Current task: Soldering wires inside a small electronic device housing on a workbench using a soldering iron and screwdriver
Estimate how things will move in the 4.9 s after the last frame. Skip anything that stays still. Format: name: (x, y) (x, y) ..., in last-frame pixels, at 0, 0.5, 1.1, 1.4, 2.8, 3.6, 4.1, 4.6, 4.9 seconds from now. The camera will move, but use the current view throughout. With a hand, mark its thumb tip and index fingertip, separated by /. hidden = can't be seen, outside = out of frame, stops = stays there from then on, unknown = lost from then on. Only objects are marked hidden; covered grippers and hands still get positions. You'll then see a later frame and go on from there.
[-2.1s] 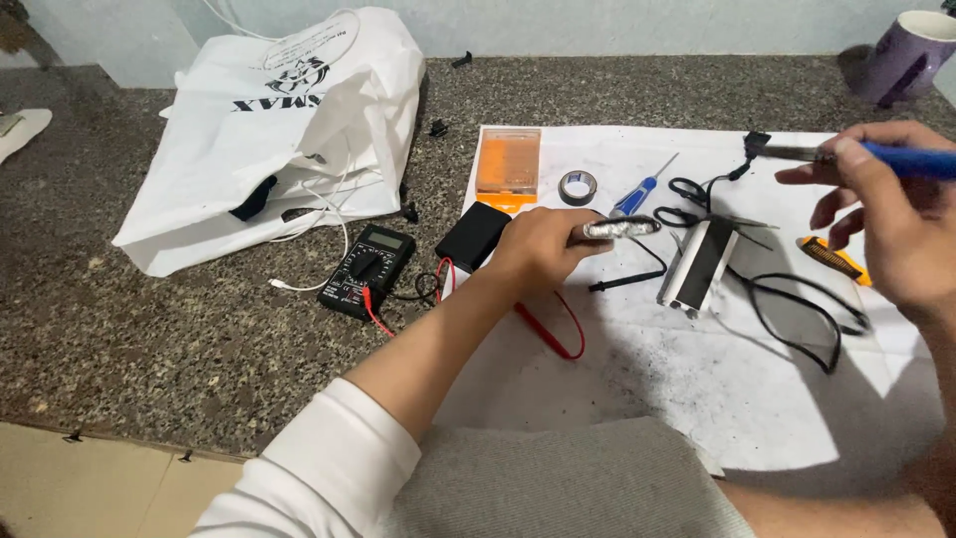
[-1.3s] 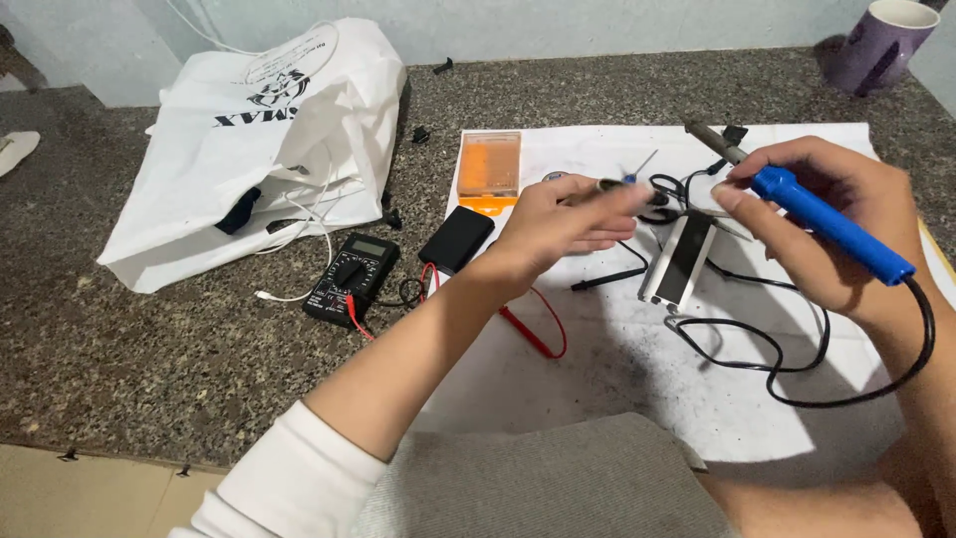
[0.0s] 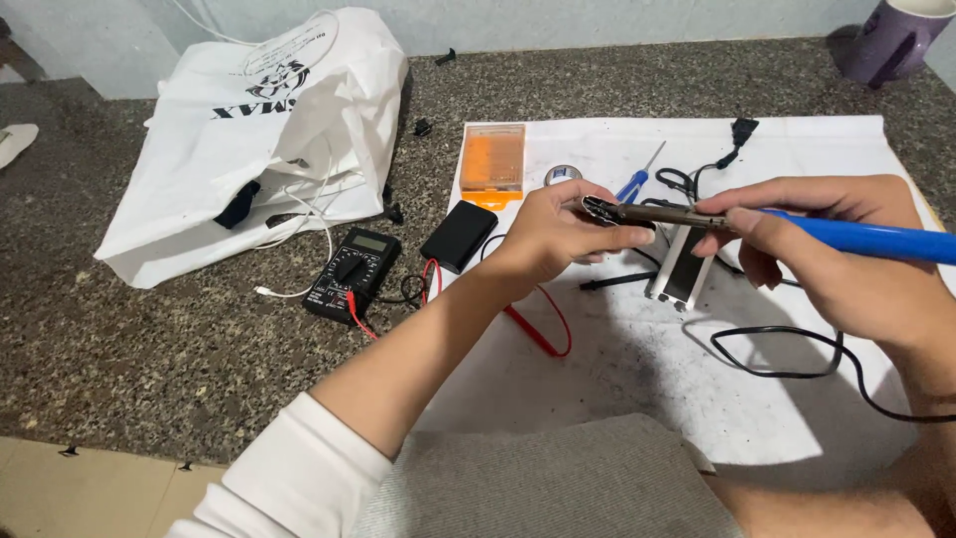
blue-handled soldering iron: (792, 229) (798, 234) (776, 239) (778, 241) (785, 234) (802, 232) (843, 241) (849, 239) (823, 243)
left hand: (642, 239)/(617, 210) (635, 243)/(619, 222) (616, 239)/(614, 218) (625, 241)/(617, 220) (626, 233)/(609, 218) (619, 230)/(603, 220) (629, 234)/(607, 218) stops
right hand: (729, 210)/(703, 207) (733, 212)/(702, 214) (717, 222)/(690, 222) (718, 225)/(690, 218) (735, 210)/(705, 214) (750, 205)/(716, 214) (789, 202)/(745, 228) (792, 195)/(754, 223) (774, 202)/(739, 226)

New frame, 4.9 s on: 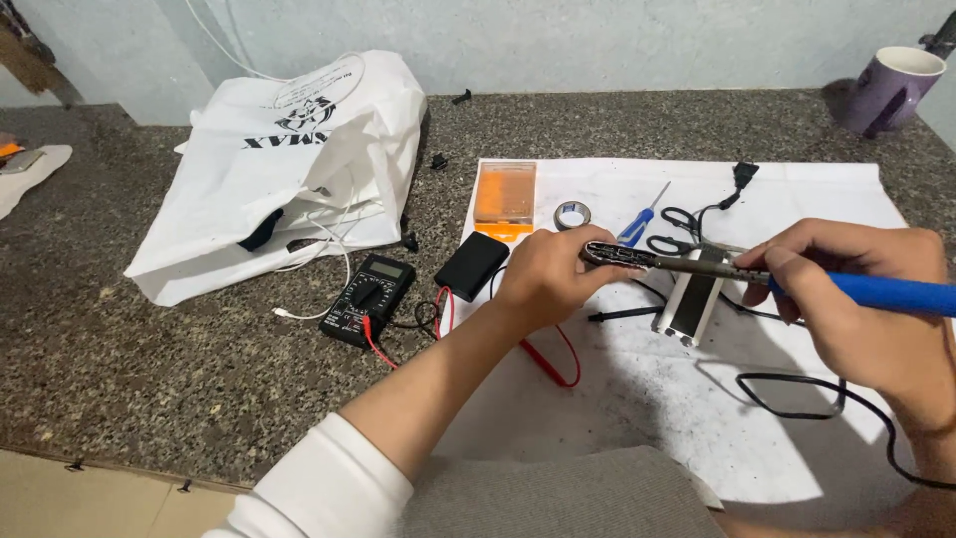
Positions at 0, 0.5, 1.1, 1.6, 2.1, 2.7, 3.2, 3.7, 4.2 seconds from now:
blue-handled soldering iron: (822, 284) (830, 285) (826, 286) (827, 280) (817, 283) (811, 282) (817, 281) (800, 282) (791, 281)
right hand: (775, 244)/(742, 266) (781, 238)/(750, 266) (776, 239)/(745, 263) (777, 234)/(746, 262) (770, 238)/(740, 261) (762, 239)/(736, 262) (766, 237)/(736, 257) (750, 243)/(725, 260) (745, 247)/(720, 261)

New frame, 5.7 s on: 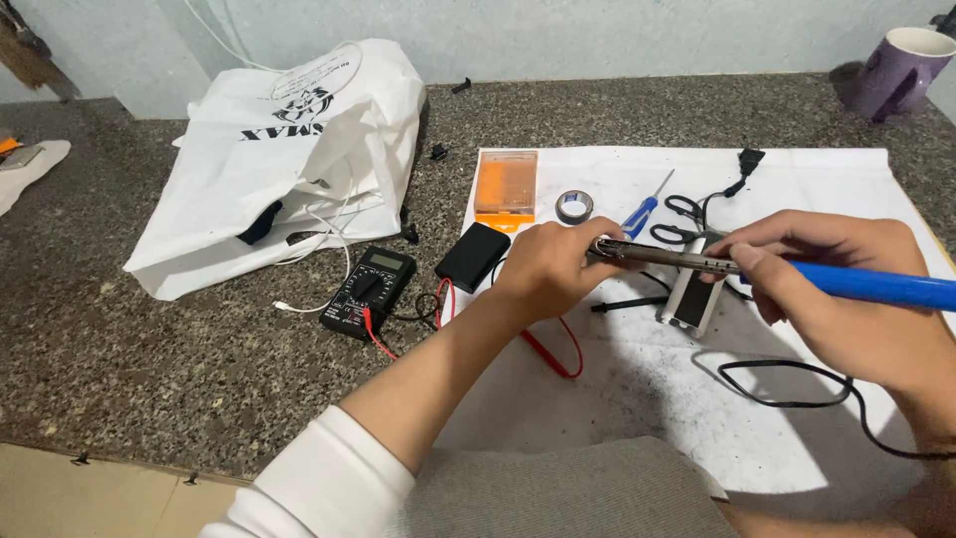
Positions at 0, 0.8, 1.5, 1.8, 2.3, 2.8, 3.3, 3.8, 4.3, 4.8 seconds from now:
blue-handled soldering iron: (789, 275) (795, 277) (803, 277) (807, 273) (806, 274) (807, 273) (824, 270) stops
right hand: (738, 244)/(720, 258) (743, 244)/(725, 260) (755, 234)/(736, 259) (759, 230)/(739, 254) (758, 231)/(737, 255) (760, 231)/(736, 256) (773, 225)/(751, 251) (772, 225)/(749, 252) (771, 227)/(731, 256) (768, 228)/(726, 258)

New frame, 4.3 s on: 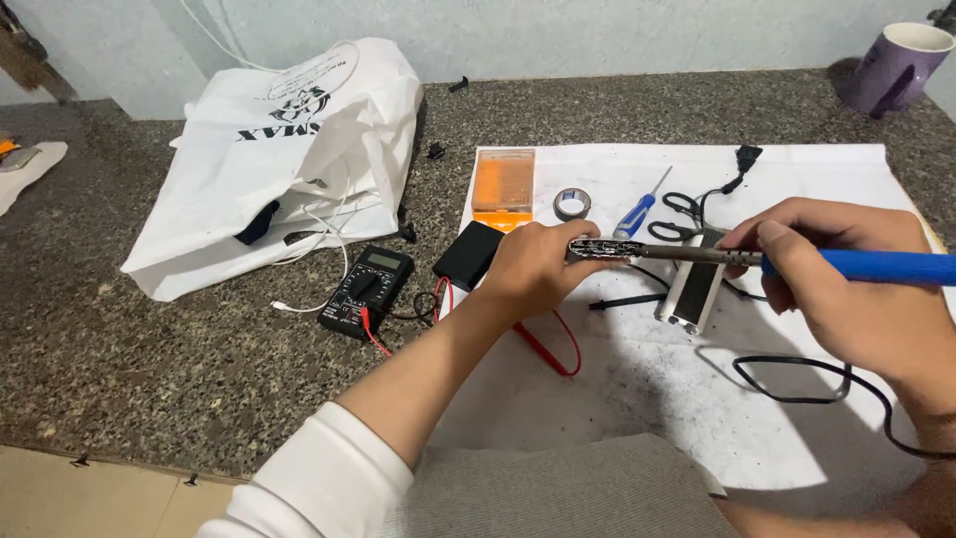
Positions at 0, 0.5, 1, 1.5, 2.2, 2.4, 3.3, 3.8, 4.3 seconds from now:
blue-handled soldering iron: (814, 263) (813, 265) (791, 273) (792, 277) (778, 280) (780, 280) (803, 276) stops
right hand: (767, 221)/(727, 251) (764, 222)/(722, 254) (744, 233)/(708, 262) (742, 238)/(708, 262) (725, 246)/(700, 264) (720, 249)/(708, 266) (742, 231)/(725, 269) stops

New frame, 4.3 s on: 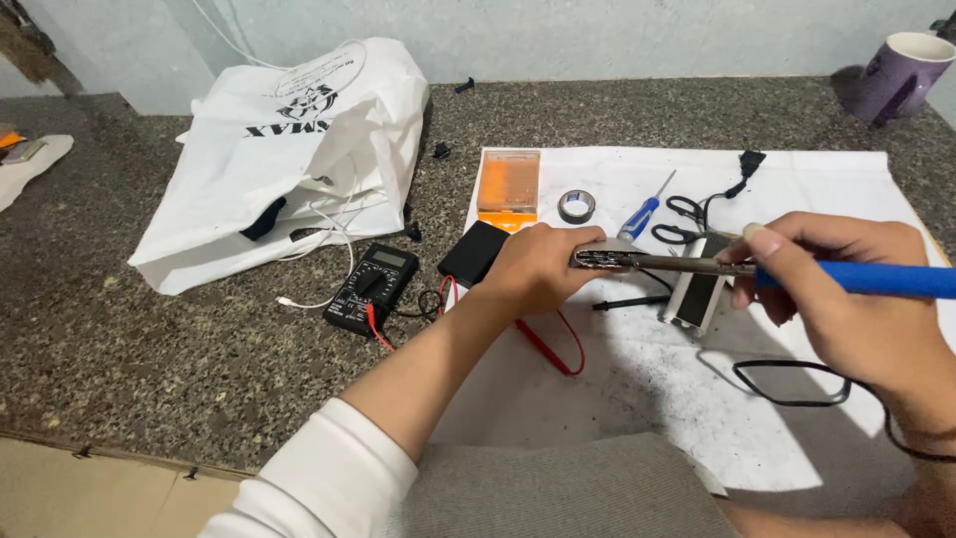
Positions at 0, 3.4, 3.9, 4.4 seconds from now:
blue-handled soldering iron: (804, 275) (631, 286) stops

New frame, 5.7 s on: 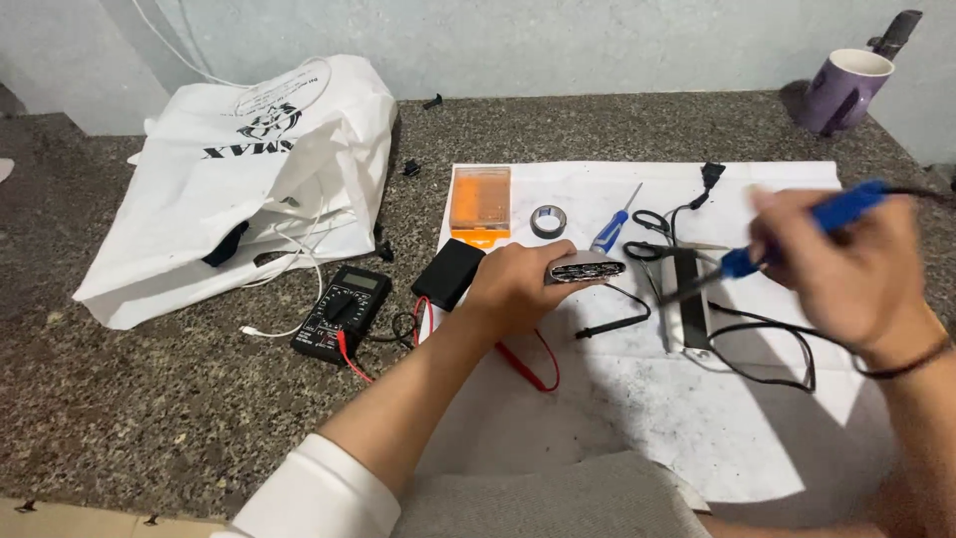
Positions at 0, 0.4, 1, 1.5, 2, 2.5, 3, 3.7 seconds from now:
blue-handled soldering iron: (769, 248) (776, 243) (788, 291) (769, 280) (772, 273) (760, 269) (738, 280) (738, 280)
left hand: (596, 279)/(568, 272) (600, 279)/(568, 274) (588, 263)/(573, 259) (579, 277)/(569, 252) (582, 283)/(562, 258) stops
right hand: (757, 192)/(756, 252) (819, 183)/(773, 241) (678, 274)/(681, 262) (673, 268)/(668, 266) (700, 261)/(683, 267) (694, 259)/(678, 260) (660, 278)/(652, 273) (658, 268)/(652, 271)

